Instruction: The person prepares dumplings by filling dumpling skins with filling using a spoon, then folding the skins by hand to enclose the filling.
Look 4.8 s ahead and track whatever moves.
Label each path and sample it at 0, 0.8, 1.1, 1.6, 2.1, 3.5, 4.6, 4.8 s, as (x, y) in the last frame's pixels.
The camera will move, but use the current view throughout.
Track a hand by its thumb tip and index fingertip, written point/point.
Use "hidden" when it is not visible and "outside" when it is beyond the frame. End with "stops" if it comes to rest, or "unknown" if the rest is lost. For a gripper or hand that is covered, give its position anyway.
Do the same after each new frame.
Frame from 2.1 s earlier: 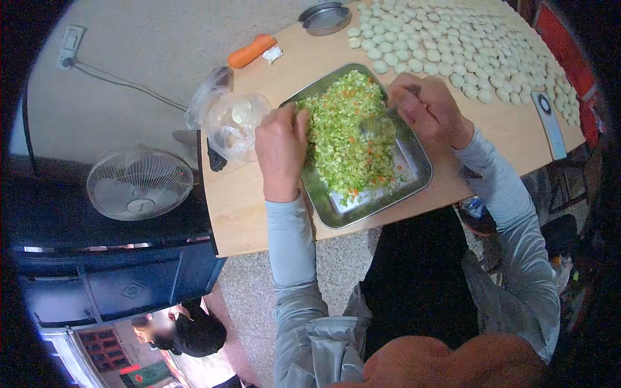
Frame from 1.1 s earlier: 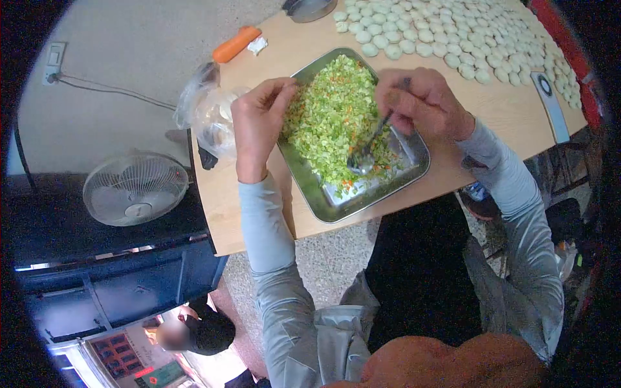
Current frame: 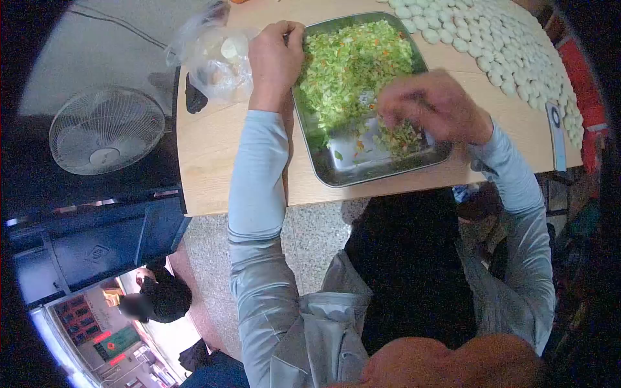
metal spoon: (383, 103) (349, 54) (387, 79) (388, 130) (414, 122) (396, 73) (412, 83) (432, 101)
right hand: (390, 109)/(382, 107) (375, 51)/(365, 48) (415, 63)/(403, 67) (409, 113)/(398, 111) (431, 92)/(421, 98) (422, 74)/(411, 72) (432, 72)/(425, 77) (449, 75)/(437, 79)

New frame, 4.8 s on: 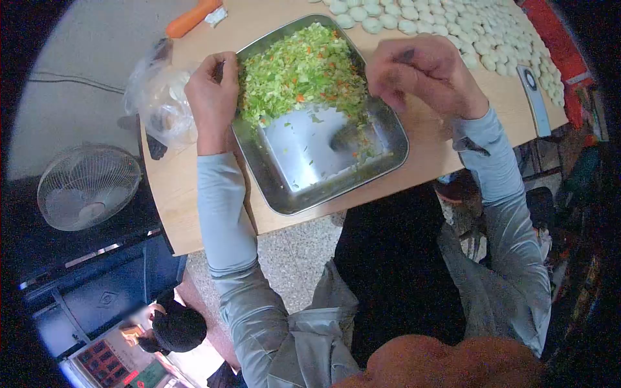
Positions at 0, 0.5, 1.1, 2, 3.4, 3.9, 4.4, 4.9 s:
metal spoon: (364, 112) (359, 78) (371, 79) (357, 61) (368, 38) (364, 49) (345, 58) (284, 65)
left hand: (233, 56)/(230, 57) (232, 56)/(229, 58) (232, 56)/(230, 58) (231, 58)/(229, 58) (230, 56)/(227, 58) (231, 54)/(229, 56) (197, 52)/(232, 43) (187, 56)/(235, 43)
right hand: (376, 76)/(367, 83) (386, 65)/(373, 69) (395, 67)/(386, 67) (378, 55)/(363, 57) (383, 29)/(377, 34) (377, 37)/(373, 47) (365, 40)/(361, 49) (293, 37)/(292, 48)

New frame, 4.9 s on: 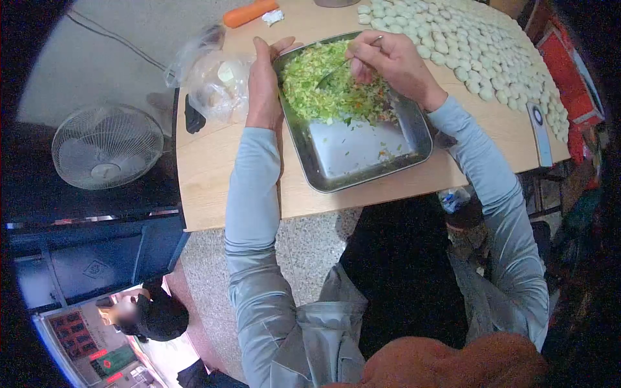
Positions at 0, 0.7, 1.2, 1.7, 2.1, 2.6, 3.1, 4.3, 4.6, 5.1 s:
metal spoon: (342, 68) (362, 61) (367, 71) (370, 74) (360, 78) (355, 82) (358, 72) (375, 52) (398, 44) (398, 44)
left hand: (255, 41)/(294, 43) (261, 39)/(300, 44) (265, 37)/(300, 45) (266, 37)/(301, 46) (268, 38)/(302, 46) (269, 37)/(302, 47) (274, 38)/(301, 48) (342, 101)/(337, 97) (327, 49)/(322, 48) (325, 46)/(320, 45)
right hand: (355, 47)/(350, 56) (386, 38)/(377, 50) (389, 52)/(381, 65) (394, 56)/(385, 70) (384, 64)/(371, 72) (378, 73)/(364, 76) (390, 64)/(372, 62) (396, 51)/(394, 51) (392, 91)/(392, 79) (365, 182)/(374, 163)

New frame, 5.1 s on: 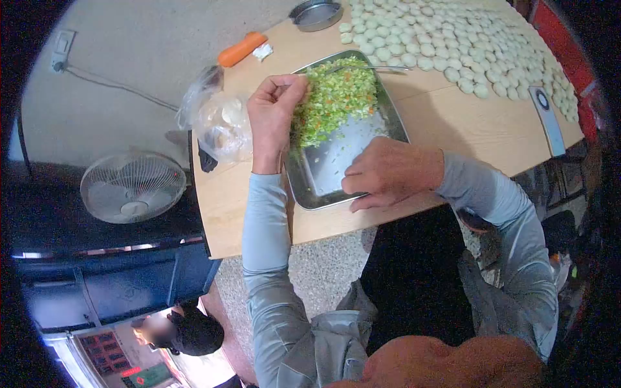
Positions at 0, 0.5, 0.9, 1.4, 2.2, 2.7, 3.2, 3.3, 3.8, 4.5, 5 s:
small pale vegetable scrap: hidden (343, 84) (350, 91) (349, 95) (355, 99) (354, 101) (353, 120) hidden hidden hidden hidden
left hand: (303, 81)/(299, 80) (337, 87)/(340, 80) (345, 96)/(347, 89) (346, 99)/(346, 98) (349, 102)/(349, 96) (347, 102)/(349, 103) (341, 110)/(339, 112) (338, 106)/(338, 109) (336, 112)/(343, 106) (350, 128)/(357, 116) (298, 132)/(301, 123)
right hand: (358, 207)/(364, 188) (360, 91)/(360, 83) (357, 97)/(360, 88) (359, 100)/(362, 96) (361, 101)/(369, 96) (361, 103)/(368, 99) (359, 113)/(360, 104) (362, 103)/(364, 97) (369, 86)/(370, 85) (369, 83)/(367, 82) (369, 84)/(366, 81)

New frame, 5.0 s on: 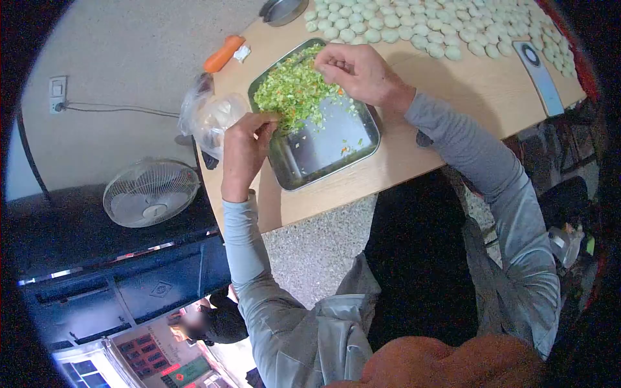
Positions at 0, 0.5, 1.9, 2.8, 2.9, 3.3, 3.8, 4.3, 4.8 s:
left hand: (272, 127)/(273, 118) (302, 114)/(304, 103) (310, 130)/(308, 123) (309, 127)/(313, 127) (311, 127)/(314, 129) (309, 126)/(310, 122) (293, 99)/(285, 77) (278, 71)/(278, 61) (277, 94)/(279, 91)
right hand: (322, 73)/(320, 71) (319, 82)/(315, 75) (321, 122)/(316, 114) (321, 126)/(316, 119) (322, 128)/(315, 121) (320, 121)/(316, 112) (322, 112)/(320, 107) stops

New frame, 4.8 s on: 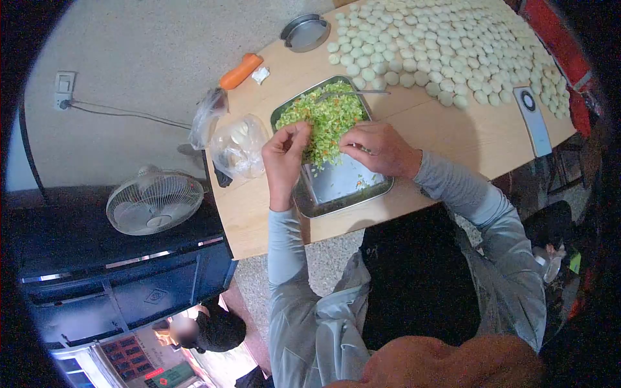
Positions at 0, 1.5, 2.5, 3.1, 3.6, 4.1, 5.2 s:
left hand: (305, 129)/(306, 125) (336, 151)/(329, 144) (307, 108)/(305, 100) (301, 125)/(299, 121) (337, 149)/(337, 143) (333, 148)/(328, 138) (308, 167)/(305, 159)
right hand: (346, 152)/(346, 147) (346, 152)/(343, 144) (347, 163)/(354, 156) (346, 160)/(352, 153) (347, 147)/(342, 138) (347, 152)/(342, 140) (353, 221)/(325, 223)

